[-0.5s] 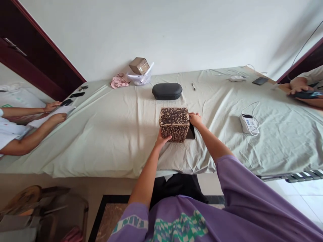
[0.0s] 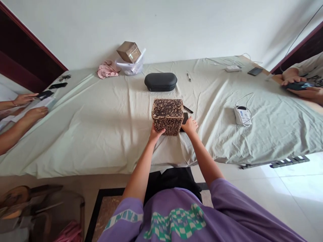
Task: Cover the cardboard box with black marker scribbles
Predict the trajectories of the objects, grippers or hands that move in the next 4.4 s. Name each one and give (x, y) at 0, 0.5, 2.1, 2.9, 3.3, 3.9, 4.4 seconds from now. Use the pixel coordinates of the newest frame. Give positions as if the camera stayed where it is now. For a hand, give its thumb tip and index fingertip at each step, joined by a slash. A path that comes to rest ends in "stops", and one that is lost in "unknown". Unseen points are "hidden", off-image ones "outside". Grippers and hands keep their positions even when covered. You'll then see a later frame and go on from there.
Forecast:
black smartphone: (185, 121) (197, 125) (187, 134) (187, 127) (186, 128) (190, 127) (195, 126)
left hand: (165, 129)/(159, 121) (166, 133)/(158, 119) (166, 130)/(160, 117) (166, 131)/(159, 116) (163, 128)/(156, 115) (158, 129)/(147, 110) (160, 134)/(156, 122)
right hand: (179, 124)/(188, 119) (198, 127)/(197, 125) (196, 125)/(183, 122) (195, 122)/(194, 125) (186, 129)/(192, 121) (185, 130)/(202, 103) (180, 138)/(187, 118)

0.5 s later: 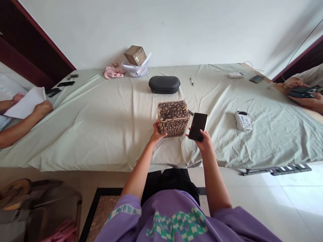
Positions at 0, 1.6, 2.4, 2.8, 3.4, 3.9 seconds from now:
black smartphone: (198, 126) (188, 133) (188, 129) (187, 129) (191, 128) (196, 126)
left hand: (167, 134)/(160, 120) (168, 131)/(162, 118) (167, 131)/(161, 117) (164, 129)/(158, 116) (160, 129)/(150, 110) (162, 135)/(158, 123)
right hand: (199, 129)/(198, 127) (197, 126)/(185, 124) (196, 124)/(195, 128) (187, 130)/(194, 123) (186, 131)/(203, 106) (181, 139)/(188, 120)

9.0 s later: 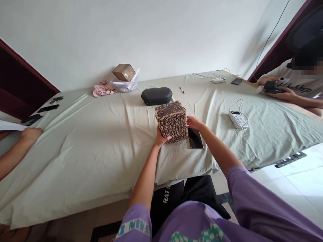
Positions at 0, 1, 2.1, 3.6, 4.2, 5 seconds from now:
black marker pen: hidden (189, 120) (179, 128) (205, 133) (199, 124) (193, 125)
left hand: (172, 137)/(161, 123) (169, 134)/(160, 123) (168, 133)/(164, 122) (169, 136)/(155, 122) (169, 133)/(158, 123) (168, 132)/(159, 123)
right hand: (180, 117)/(179, 118) (183, 116)/(183, 115) (169, 122)/(169, 122) (203, 125)/(198, 126) (199, 126)/(198, 121) (196, 125)/(193, 124)

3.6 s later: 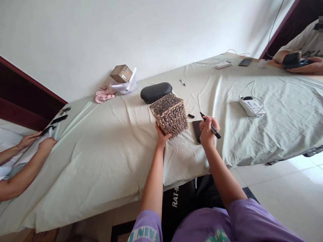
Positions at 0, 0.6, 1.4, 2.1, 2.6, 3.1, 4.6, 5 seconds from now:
black marker pen: (210, 126) (204, 116) (198, 118) (194, 116) (200, 113) (206, 110) (203, 104) (204, 112)
black marker cap: (191, 116) (191, 116) (191, 116) (191, 116) (198, 110) (208, 102) (203, 102) (205, 106)
right hand: (207, 117)/(201, 119) (204, 119)/(203, 114) (200, 118)/(197, 117) (195, 117)/(193, 115) (189, 112)/(189, 112) (208, 103)/(206, 104) (201, 102)/(199, 105) (208, 96)/(205, 107)

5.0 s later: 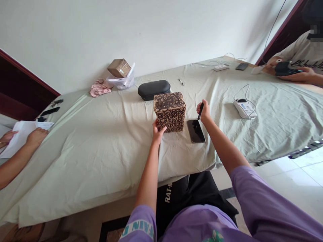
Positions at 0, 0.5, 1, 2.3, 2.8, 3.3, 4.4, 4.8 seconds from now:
black marker pen: (200, 112) (190, 106) (193, 119) stops
black marker cap: (202, 106) (188, 103) (188, 117) stops
black smartphone: (196, 131) (196, 131) (195, 131) (163, 128) (158, 133) (179, 137) (196, 139) (196, 139)
right hand: (205, 96)/(201, 106) (187, 101)/(188, 107) (190, 130)/(197, 122) (172, 119)/(155, 119) (166, 121)/(150, 123) (186, 130)/(179, 130) (176, 222)/(156, 228) (200, 190)/(187, 191)

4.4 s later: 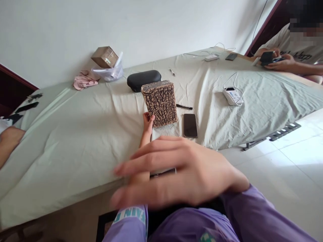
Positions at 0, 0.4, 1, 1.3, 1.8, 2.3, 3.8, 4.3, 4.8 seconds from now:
scribbled cardboard box: (160, 104) (162, 103) (162, 103) (160, 103) (158, 103) (147, 101) (169, 114) (163, 108) (157, 108)
left hand: (154, 114)/(149, 114) (153, 114)/(149, 113) (154, 114)/(150, 113) (152, 113)/(148, 112) (148, 112)/(145, 112) (154, 114)/(151, 107) unknown
right hand: (161, 191)/(141, 198) (186, 161)/(174, 164) (174, 127)/(183, 136) (179, 96)/(182, 106) (171, 103)/(174, 112) (164, 113)/(173, 91) (193, 102)/(175, 94) (188, 110)/(179, 85) (181, 111)/(177, 88)

